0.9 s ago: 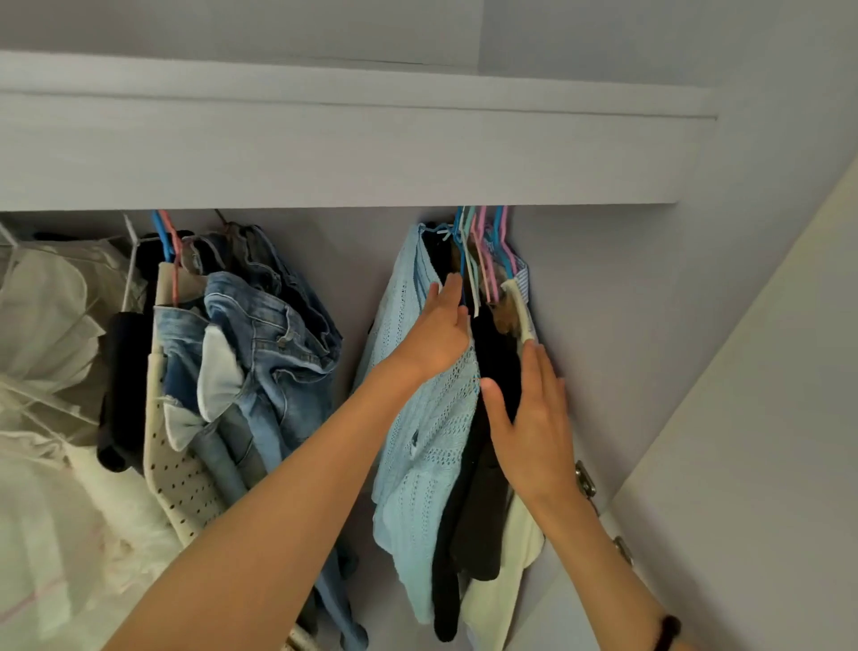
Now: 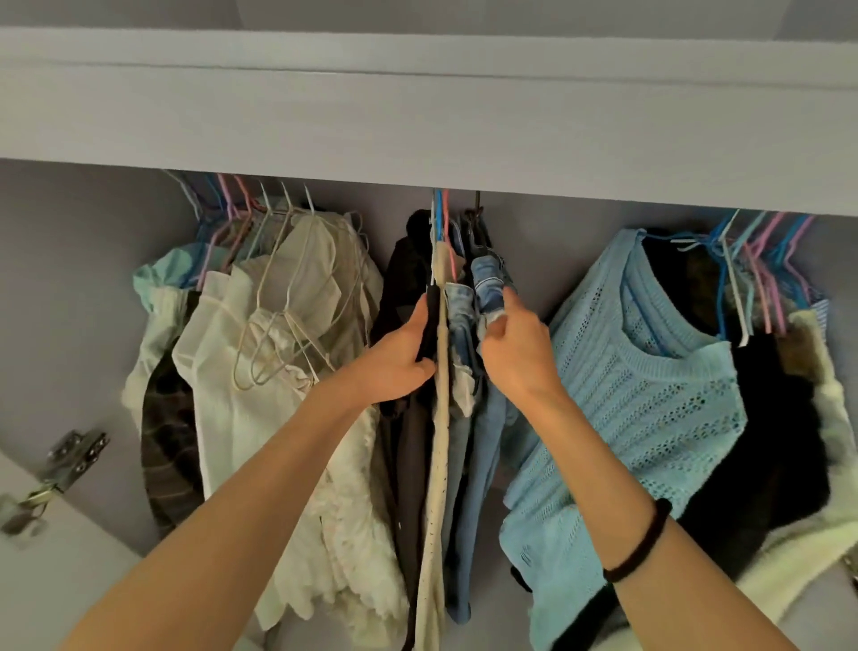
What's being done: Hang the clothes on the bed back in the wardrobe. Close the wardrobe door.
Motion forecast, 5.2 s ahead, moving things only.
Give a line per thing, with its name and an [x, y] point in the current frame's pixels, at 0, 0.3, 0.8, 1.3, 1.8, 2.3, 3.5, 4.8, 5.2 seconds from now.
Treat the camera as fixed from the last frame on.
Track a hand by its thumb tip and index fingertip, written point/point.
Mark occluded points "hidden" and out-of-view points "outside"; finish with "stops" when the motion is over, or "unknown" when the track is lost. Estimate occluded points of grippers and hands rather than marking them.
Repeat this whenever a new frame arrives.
bunch of jeans and trousers on hangers: [449, 396] [473, 395] [482, 384] [495, 383] stops
bunch of white and plaid shirts on hangers: [268, 403] [268, 403] [268, 403] [280, 412] [278, 401] [282, 405] [291, 483] [291, 483] hidden
left hand: [429, 359]/[429, 287] [463, 359]/[471, 284] [347, 328]/[370, 307] [190, 315]/[152, 286] [176, 321]/[156, 288] [201, 325]/[160, 284] unknown
right hand: [500, 318]/[507, 279] [514, 315]/[518, 277] [414, 296]/[425, 253] [274, 243]/[303, 216] [239, 246]/[254, 212] [243, 243]/[266, 219] unknown

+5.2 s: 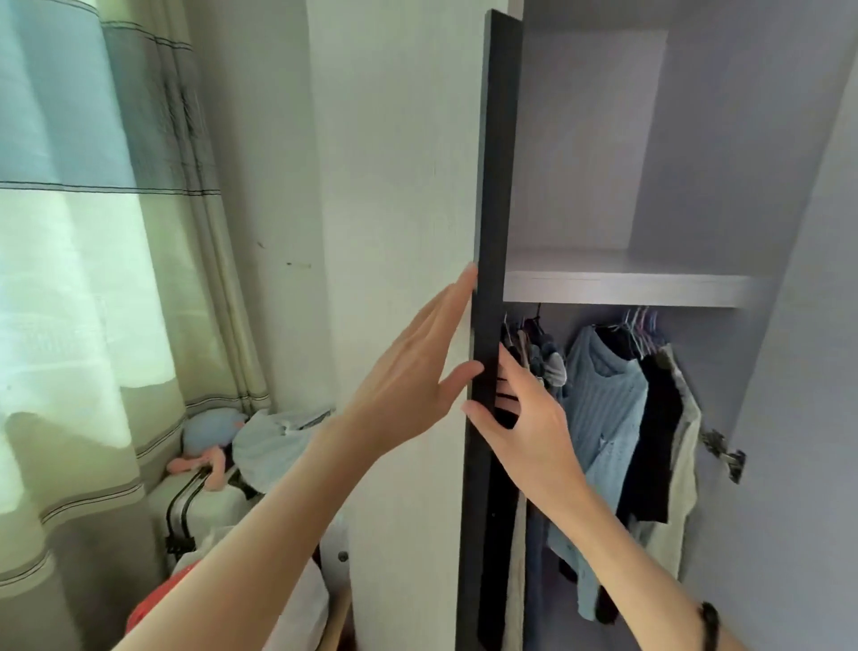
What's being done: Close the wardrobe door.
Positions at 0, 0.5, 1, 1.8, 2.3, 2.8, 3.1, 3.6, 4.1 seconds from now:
wardrobe door with black handle: [416, 329] [471, 282] [487, 259] [760, 296] stops
plain light wood wardrobe door: [798, 403] [798, 403] [798, 403] [798, 403] outside hidden outside [815, 222] [713, 185]
left hand: [479, 359]/[475, 264] [518, 334]/[553, 270] [514, 328]/[540, 269] [622, 368]/[640, 322] outside outside outside [637, 294]/[609, 216] [583, 228]/[551, 175]
right hand: [460, 401]/[489, 333] [558, 346]/[570, 303] [553, 334]/[568, 277] [707, 377]/[730, 331] outside outside outside [661, 258]/[679, 204] [607, 246]/[612, 211]

